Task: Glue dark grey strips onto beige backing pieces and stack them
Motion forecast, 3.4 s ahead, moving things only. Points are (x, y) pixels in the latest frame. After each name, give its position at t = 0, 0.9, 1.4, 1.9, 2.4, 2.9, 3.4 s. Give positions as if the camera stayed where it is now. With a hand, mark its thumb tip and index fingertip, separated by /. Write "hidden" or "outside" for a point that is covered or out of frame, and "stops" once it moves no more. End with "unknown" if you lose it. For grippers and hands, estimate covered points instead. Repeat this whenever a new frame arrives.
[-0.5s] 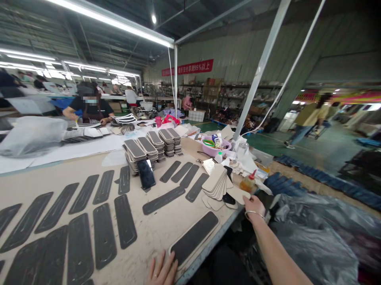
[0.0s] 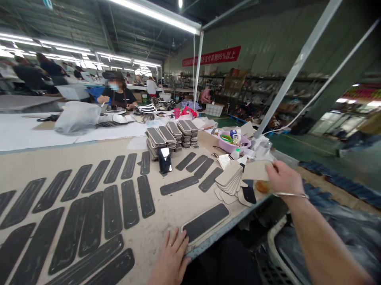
beige backing piece: (257, 170) (213, 224) (216, 220) (208, 227) (197, 230) (201, 228) (201, 228)
dark grey strip: (179, 185) (179, 185) (179, 185) (179, 185) (179, 185) (182, 184) (186, 181)
left hand: (186, 258)/(191, 239) (191, 247)/(191, 222) unknown
right hand: (266, 166)/(266, 169) (225, 205)/(223, 203) (226, 208)/(225, 208) (222, 211)/(221, 212) (220, 210)/(220, 212) (225, 211)/(222, 208) (223, 208)/(223, 200)

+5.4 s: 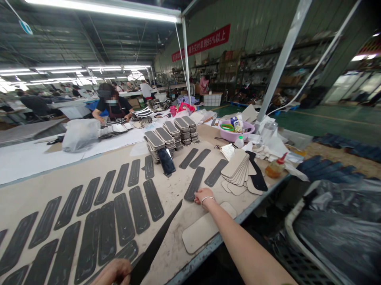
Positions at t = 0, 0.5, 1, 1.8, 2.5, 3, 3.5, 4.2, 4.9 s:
dark grey strip: hidden hidden (186, 251) (210, 227) stops
right hand: (192, 191)/(192, 194) (197, 200)/(194, 198) (215, 217)/(214, 219) (231, 207)/(231, 207) (231, 208)/(231, 207) (233, 208)/(231, 206) (232, 208)/(232, 206) (232, 207)/(232, 206) (197, 256)/(194, 223)

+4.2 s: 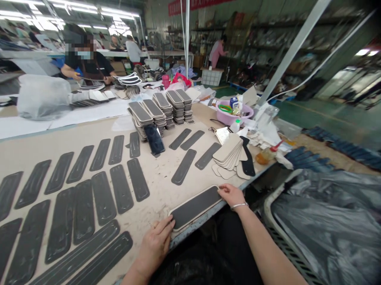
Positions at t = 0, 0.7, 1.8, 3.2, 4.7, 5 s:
dark grey strip: (196, 207) (197, 206) (193, 209) (181, 225) stops
beige backing piece: (227, 147) (227, 147) (227, 147) (226, 147) (192, 207) (193, 206)
left hand: (168, 232)/(175, 222) (170, 232)/(175, 223) (167, 232)/(173, 223) (183, 225)/(181, 213) (173, 199)/(173, 195) (177, 186)/(176, 190)
right hand: (219, 191)/(219, 189) (180, 236)/(180, 205) unknown

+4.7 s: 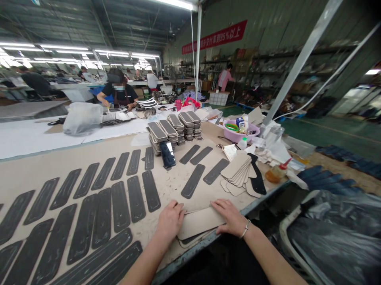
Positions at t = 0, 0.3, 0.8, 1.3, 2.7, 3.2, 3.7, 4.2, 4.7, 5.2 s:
dark grey strip: (193, 181) (193, 181) (194, 178) (199, 213) (204, 218) (204, 219) stops
left hand: (183, 211)/(183, 207) (187, 198)/(186, 202) (187, 191)/(187, 193) (173, 223)/(174, 227) (178, 221)/(175, 219) (178, 225)/(176, 219) (179, 236)/(182, 229) (181, 242)/(184, 234) stops
right hand: (218, 236)/(210, 203) (219, 227)/(219, 201) (229, 218)/(227, 204) (226, 202)/(222, 193) (228, 211)/(231, 213) (228, 212)/(231, 212) stops

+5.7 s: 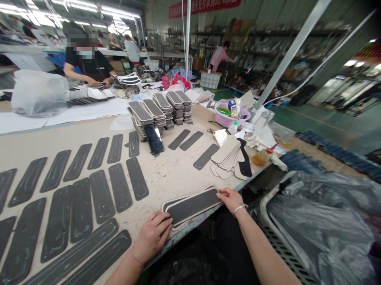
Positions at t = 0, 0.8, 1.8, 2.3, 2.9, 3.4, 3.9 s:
left hand: (168, 226)/(174, 221) (169, 227)/(174, 222) (167, 227)/(174, 222) (172, 224)/(176, 209) (166, 216)/(166, 206) (167, 211)/(167, 208) (168, 209)/(167, 207)
right hand: (218, 194)/(218, 193) (219, 192)/(219, 193) (207, 205)/(209, 188) (204, 198)/(204, 179) (206, 204)/(208, 187) (206, 205)/(209, 188) (201, 207)/(207, 187)

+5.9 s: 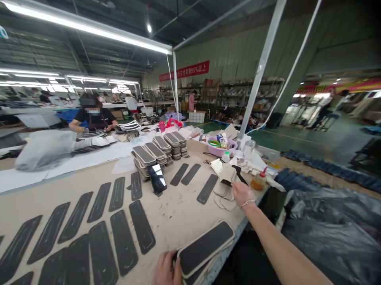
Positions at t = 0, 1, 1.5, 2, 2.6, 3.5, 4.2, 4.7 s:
beige backing piece: (226, 181) (210, 258) (213, 252) (218, 255) (224, 248) (232, 257) stops
dark grey strip: (207, 188) (207, 188) (207, 188) (207, 188) (207, 188) (204, 184) (215, 238) outside
left hand: (179, 258)/(179, 252) (194, 277)/(185, 252) (200, 284)/(189, 248) outside/(192, 244) (200, 237)/(197, 223) (204, 203)/(204, 204) (197, 234)/(194, 236) outside/(183, 284)
right hand: (233, 186)/(231, 184) (213, 263)/(203, 224) (226, 253)/(205, 220) (229, 252)/(209, 228) (227, 252)/(218, 220) (233, 258)/(225, 236) (234, 216)/(226, 218) (213, 255)/(209, 269)

